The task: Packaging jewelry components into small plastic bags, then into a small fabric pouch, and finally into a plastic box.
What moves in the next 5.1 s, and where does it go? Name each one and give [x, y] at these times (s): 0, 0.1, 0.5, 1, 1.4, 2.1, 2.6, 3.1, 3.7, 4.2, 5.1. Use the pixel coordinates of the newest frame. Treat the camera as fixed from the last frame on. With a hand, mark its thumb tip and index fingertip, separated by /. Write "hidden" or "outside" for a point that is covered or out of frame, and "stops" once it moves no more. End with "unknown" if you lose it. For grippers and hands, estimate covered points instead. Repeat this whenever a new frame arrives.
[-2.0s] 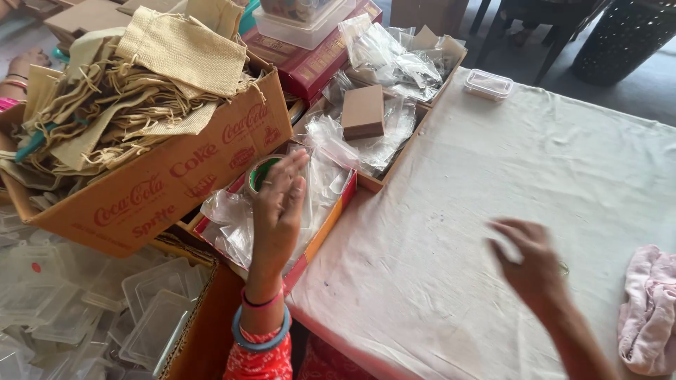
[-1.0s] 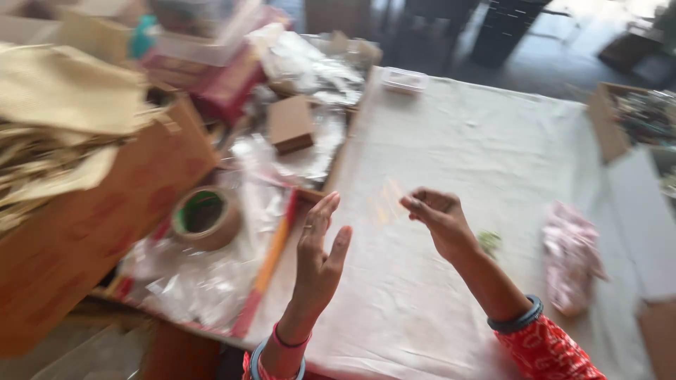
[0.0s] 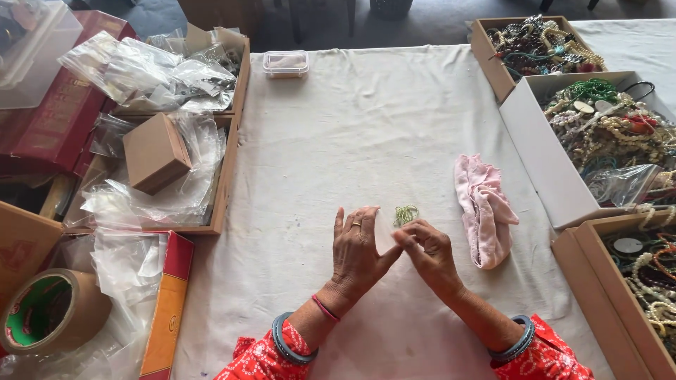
small clear plastic bag: [384, 226] [387, 226] [387, 228] [391, 229] [392, 227] [392, 236] [387, 233] [360, 205] [363, 204] [366, 204] [359, 201]
left hand: [404, 245]/[375, 207] [402, 245]/[378, 210] [402, 242]/[381, 214] [400, 243]/[387, 216] [395, 247]/[395, 214] [393, 234]/[387, 234] [382, 227]/[380, 230] [358, 198]/[362, 202] [356, 202]/[356, 204] [370, 219]/[356, 180] [377, 213]/[360, 187]
right hand: [395, 238]/[394, 240] [407, 230]/[395, 235] [395, 238]/[390, 232] [390, 239]/[389, 233] [396, 229]/[395, 228] [398, 229]/[392, 231] [399, 225]/[398, 229] [360, 208]/[360, 200] [373, 201]/[369, 206] [372, 202]/[364, 201] [369, 205]/[362, 199]

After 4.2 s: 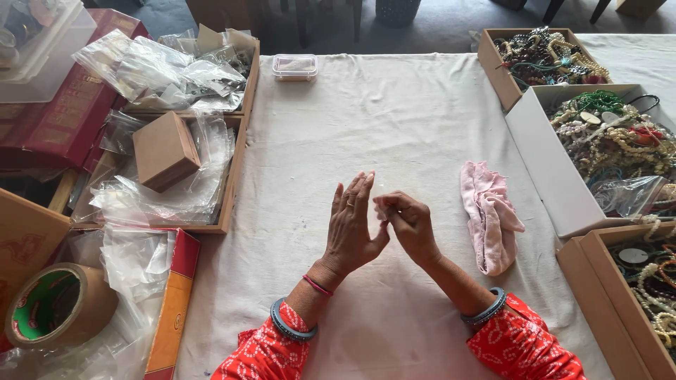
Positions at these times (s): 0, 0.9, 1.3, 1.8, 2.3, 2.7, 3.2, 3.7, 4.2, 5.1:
green bead necklace: [415, 223] [415, 223] [415, 223] [408, 229] [408, 218] [410, 216] [400, 205] [392, 237] [399, 237] [404, 227]
small clear plastic bag: [378, 207] [371, 204] [368, 213] [366, 216] [368, 215] [370, 214] [369, 219] [372, 220] [386, 237] [380, 255]
left hand: [383, 222]/[371, 182] [390, 216]/[373, 190] [389, 222]/[372, 195] [391, 225]/[373, 197] [392, 225]/[371, 197] [393, 225]/[372, 198] [380, 222]/[371, 198] [394, 225]/[384, 206] [404, 228]/[395, 216] [409, 232]/[407, 229]
right hand: [384, 205]/[376, 204] [381, 208]/[375, 202] [421, 218]/[422, 202] [416, 219]/[421, 216] [425, 211]/[426, 207] [415, 216]/[418, 211] [415, 208]/[413, 205] [407, 215]/[402, 210] [415, 212]/[409, 209] [412, 215]/[409, 205]

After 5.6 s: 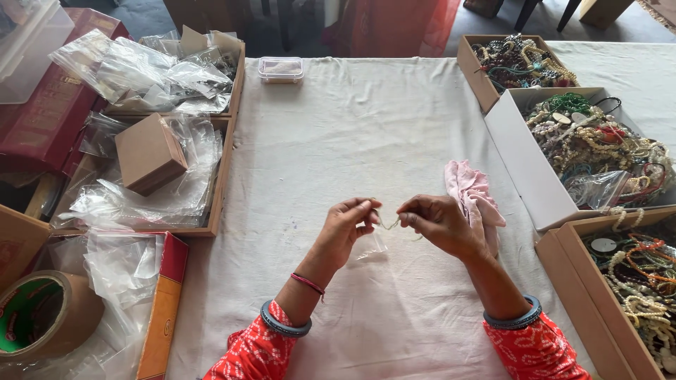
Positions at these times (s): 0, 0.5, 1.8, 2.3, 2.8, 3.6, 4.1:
green bead necklace: [389, 225] [395, 222] [389, 221] [383, 207] [384, 204] [377, 212] [365, 213]
left hand: [370, 206]/[379, 207] [392, 223]/[400, 230] [383, 220]/[395, 225] [376, 213]/[385, 217] [369, 209]/[376, 214] [377, 215]/[383, 214] [363, 205]/[366, 206]
right hand: [401, 217]/[397, 214] [401, 210]/[398, 204] [397, 212]/[394, 202] [406, 201]/[406, 194] [421, 194]/[419, 182] [386, 218]/[384, 214] [379, 225]/[378, 219]

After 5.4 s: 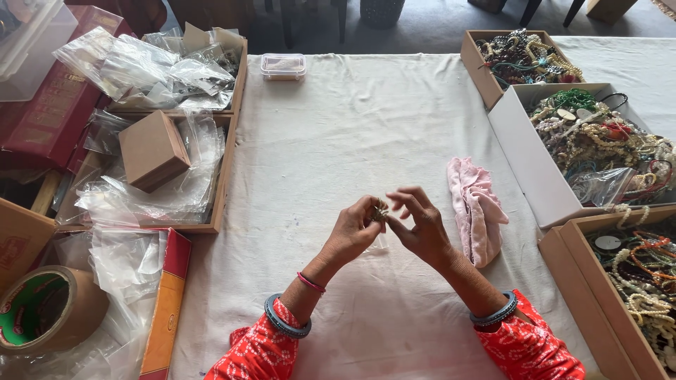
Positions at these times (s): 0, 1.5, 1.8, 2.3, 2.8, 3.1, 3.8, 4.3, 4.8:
green bead necklace: [379, 212] [382, 211] [380, 212] [379, 212] [401, 199] [398, 203] [399, 206] [392, 210] [401, 210]
small clear plastic bag: [373, 245] [373, 245] [373, 245] [373, 245] [373, 245] [382, 224] [380, 225] [383, 229] [382, 223]
left hand: [378, 219]/[383, 210] [381, 216]/[379, 213] [378, 214]/[377, 216] [376, 212]/[377, 214] [384, 217]/[369, 224] stops
right hand: [385, 216]/[385, 197] [389, 210]/[387, 209] [384, 214]/[382, 206] [389, 212]/[382, 203] [409, 196]/[404, 193] [408, 200]/[403, 198] [409, 201]/[404, 201] [401, 207]/[397, 206] [405, 207]/[401, 200]

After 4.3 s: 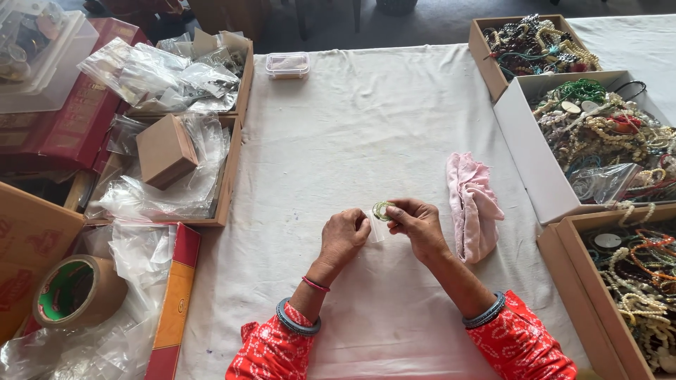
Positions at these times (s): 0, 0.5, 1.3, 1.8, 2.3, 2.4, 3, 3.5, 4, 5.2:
green bead necklace: [382, 211] [391, 211] [391, 213] [377, 214] [382, 220] [384, 221] [384, 219] [378, 217] [378, 217] [374, 222]
small clear plastic bag: [375, 229] [375, 223] [378, 212] [375, 214] [378, 216] [379, 215] [378, 217] stops
left hand: [367, 220]/[363, 226] [371, 220]/[363, 226] [369, 215]/[364, 220] [368, 214]/[365, 221] [374, 215]/[370, 221] [375, 215]/[371, 221] [377, 218]/[374, 226] [373, 216]/[372, 226] [374, 218]/[372, 226] [380, 239]/[367, 196]
right hand: [391, 208]/[387, 206] [394, 208]/[391, 201] [390, 212]/[388, 214] [389, 215]/[383, 209] [385, 216]/[382, 212] [386, 216]/[384, 213] [391, 214]/[392, 203] [376, 223]/[380, 209] [377, 223]/[378, 211] [386, 216]/[384, 211]

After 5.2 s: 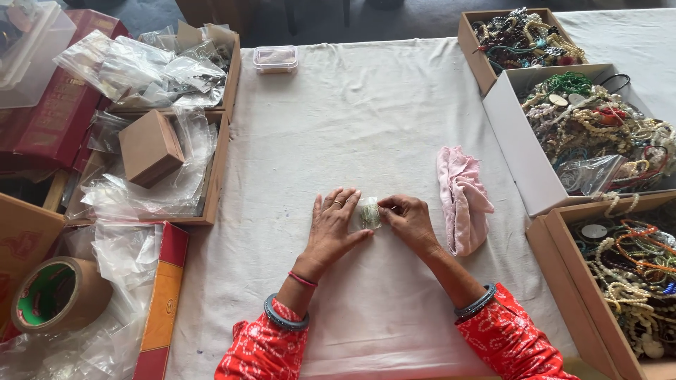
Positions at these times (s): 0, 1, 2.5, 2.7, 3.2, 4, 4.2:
green bead necklace: [368, 215] [356, 221] [345, 209] [347, 209] [345, 197] [327, 209] [327, 209]
small clear plastic bag: [369, 213] [357, 218] [353, 207] [355, 207] [355, 195] stops
left hand: [373, 232]/[361, 189] [363, 213]/[348, 173] [337, 195]/[349, 192] [339, 197]/[350, 193] [330, 198]/[333, 189] [312, 262]/[308, 249] [242, 305]/[238, 309]
right hand: [379, 209]/[378, 204] [375, 203]/[381, 186] [373, 191]/[370, 197] [372, 190]/[367, 194] [372, 188]/[370, 186] [390, 186]/[390, 175] [416, 176]/[418, 182]

